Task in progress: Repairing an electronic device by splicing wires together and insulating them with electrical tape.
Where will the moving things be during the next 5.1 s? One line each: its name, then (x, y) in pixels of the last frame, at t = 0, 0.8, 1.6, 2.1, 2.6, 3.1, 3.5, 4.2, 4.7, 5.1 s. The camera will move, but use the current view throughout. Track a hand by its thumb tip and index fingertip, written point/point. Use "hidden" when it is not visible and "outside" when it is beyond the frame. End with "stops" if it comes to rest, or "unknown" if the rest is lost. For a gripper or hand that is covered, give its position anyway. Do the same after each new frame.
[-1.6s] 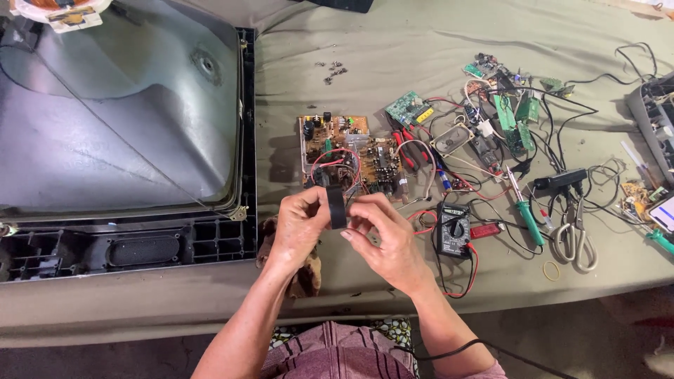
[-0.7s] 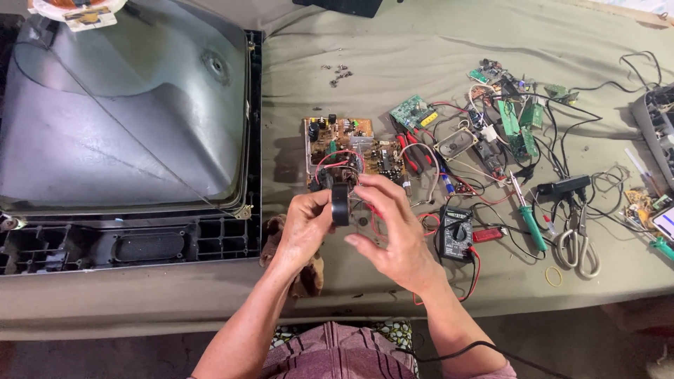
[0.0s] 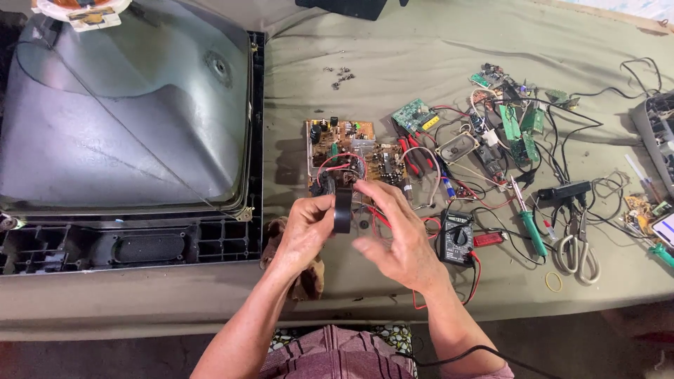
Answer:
black electrical tape roll: (342, 210) (344, 211) (339, 203) (348, 216) (356, 221) (357, 229) (359, 229) (366, 230) (365, 230) (361, 228)
left hand: (341, 210)/(345, 229) (341, 210)/(345, 229) (341, 201)/(343, 222) (342, 205)/(345, 196) (343, 223)/(354, 206) (352, 217)/(360, 204) (357, 216)/(362, 205) stops
right hand: (356, 238)/(359, 182) (342, 244)/(355, 179) (348, 227)/(350, 209) (353, 231)/(354, 220) (364, 241)/(361, 234) (364, 248)/(359, 235) (367, 250)/(361, 234) (375, 248)/(366, 231) (374, 249)/(366, 233) (368, 248)/(362, 239)

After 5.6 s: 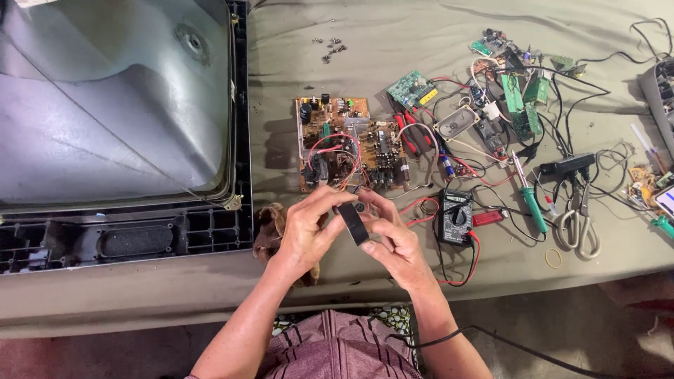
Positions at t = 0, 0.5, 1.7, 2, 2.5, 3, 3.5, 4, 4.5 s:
black electrical tape roll: (353, 223) (359, 224) (350, 235) (352, 228) (352, 227) (361, 224) (364, 232) (367, 231) (372, 216)
left hand: (353, 211)/(356, 199) (352, 208)/(359, 199) (356, 222)/(362, 207) (352, 214)/(360, 200) (351, 212)/(358, 200) (355, 215)/(356, 197) (364, 242)/(361, 219) (357, 242)/(356, 215) (358, 227)/(356, 204)
right hand: (365, 244)/(358, 236) (365, 239)/(362, 217) (362, 249)/(350, 235) (364, 241)/(354, 239) (368, 241)/(359, 245) (367, 238)/(370, 220) (382, 238)/(366, 218) (384, 248)/(370, 228) (381, 236)/(374, 217)

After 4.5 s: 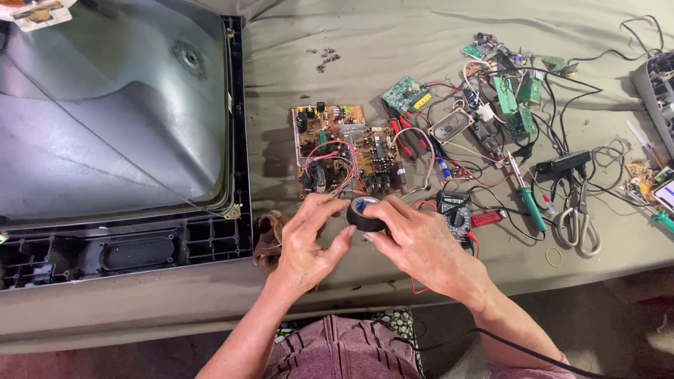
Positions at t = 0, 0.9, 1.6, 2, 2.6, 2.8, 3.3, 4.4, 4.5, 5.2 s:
black electrical tape roll: (365, 214) (364, 212) (368, 209) (371, 209) (365, 213) (363, 214) (363, 214) (357, 199) (358, 199) (354, 204)
left hand: (352, 224)/(349, 203) (348, 221)/(351, 200) (352, 218)/(350, 208) (353, 219)/(354, 207) (347, 215)/(347, 212) (351, 217)/(345, 214) (352, 218)/(343, 216) (356, 213)/(359, 210) (359, 215)/(358, 211) (364, 219)/(361, 215)
right hand: (375, 233)/(367, 215) (371, 227)/(364, 211) (372, 224)/(367, 208) (371, 221)/(369, 206) (365, 225)/(364, 210) (366, 227)/(363, 212) (365, 228)/(363, 213) (370, 217)/(361, 208) (368, 219)/(359, 210) (372, 208)/(365, 194)

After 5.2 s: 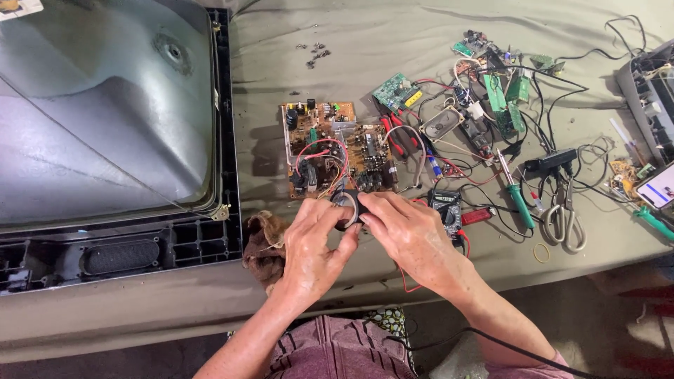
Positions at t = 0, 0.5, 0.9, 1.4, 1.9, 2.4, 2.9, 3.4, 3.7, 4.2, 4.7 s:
left hand: (357, 224)/(354, 220) (352, 222)/(348, 223) (355, 223)/(355, 227) (352, 224)/(357, 226) (350, 228)/(351, 227) (354, 227)/(357, 229) (352, 225)/(352, 226) (348, 227)/(345, 229) stops
right hand: (365, 212)/(359, 198) (374, 207)/(356, 199) (362, 207)/(364, 208) (357, 201)/(364, 212) (381, 208)/(368, 205) (363, 210)/(364, 213) (363, 203)/(366, 212) (353, 207)/(356, 215) (352, 203)/(356, 216) (353, 211)/(355, 213) (366, 208)/(362, 209)

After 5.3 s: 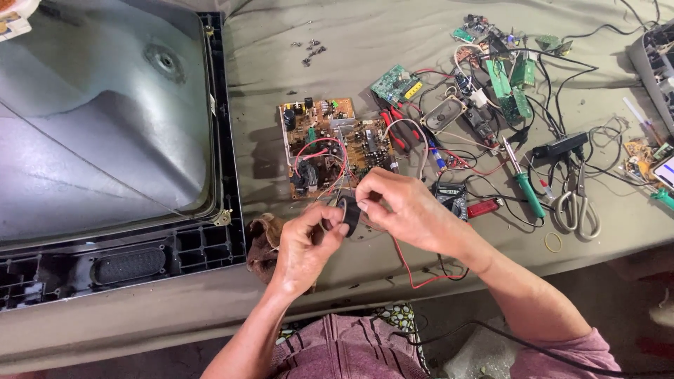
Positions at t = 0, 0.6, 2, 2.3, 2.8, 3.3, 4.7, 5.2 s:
black electrical tape roll: (348, 215) (345, 219) (365, 218) (395, 226) (371, 248) (338, 236) (352, 212) (341, 228)
thin spliced circuit board wires: (331, 196) (332, 201) (333, 200) (337, 198) (335, 200) (337, 200) (352, 191) (347, 201)
left hand: (346, 228)/(346, 226) (342, 235)/(339, 232) (329, 230)/(351, 225) (320, 218)/(333, 192) (321, 211)/(330, 206) (324, 217)/(339, 208) (350, 208)/(348, 205) (343, 216)/(345, 216)
right hand: (363, 201)/(364, 204) (368, 219)/(359, 196) (388, 197)/(383, 197) (407, 204)/(406, 203) (370, 219)/(367, 216) (346, 214)/(343, 218) (355, 195)/(357, 192) (353, 210)/(354, 197)

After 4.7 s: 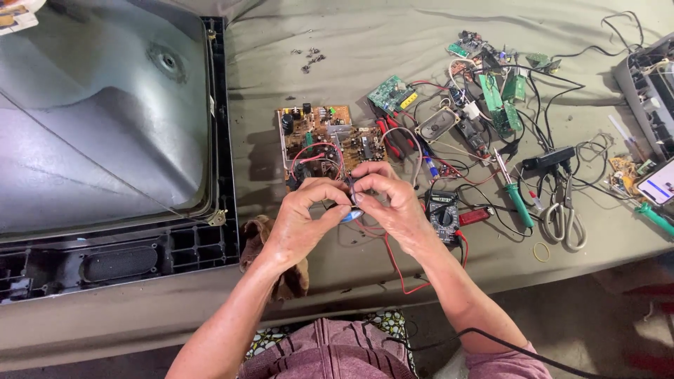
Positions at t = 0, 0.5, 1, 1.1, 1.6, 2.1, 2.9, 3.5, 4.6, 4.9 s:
black electrical tape roll: (350, 214) (338, 229) (315, 231) (310, 227) (306, 222) (322, 216) (320, 222) (316, 226) (320, 220) (316, 220)
thin spliced circuit board wires: (350, 194) (345, 203) (326, 206) (320, 204) (312, 196) stops
left hand: (348, 209)/(346, 207) (341, 217)/(343, 217) (319, 219)/(321, 222) (311, 217)/(314, 219) (302, 208)/(304, 205) (311, 206)/(310, 202) (313, 211)/(313, 210) (313, 213)/(312, 211) (308, 219)/(307, 202) (304, 216)/(306, 197)
right hand: (353, 198)/(354, 195) (350, 212)/(351, 199) (337, 205)/(323, 188) (331, 205)/(321, 196) (318, 207)/(339, 161) (320, 223)/(316, 216) (326, 228)/(323, 224) (321, 226)/(323, 211) (323, 218)/(323, 204) (322, 218)/(322, 204)

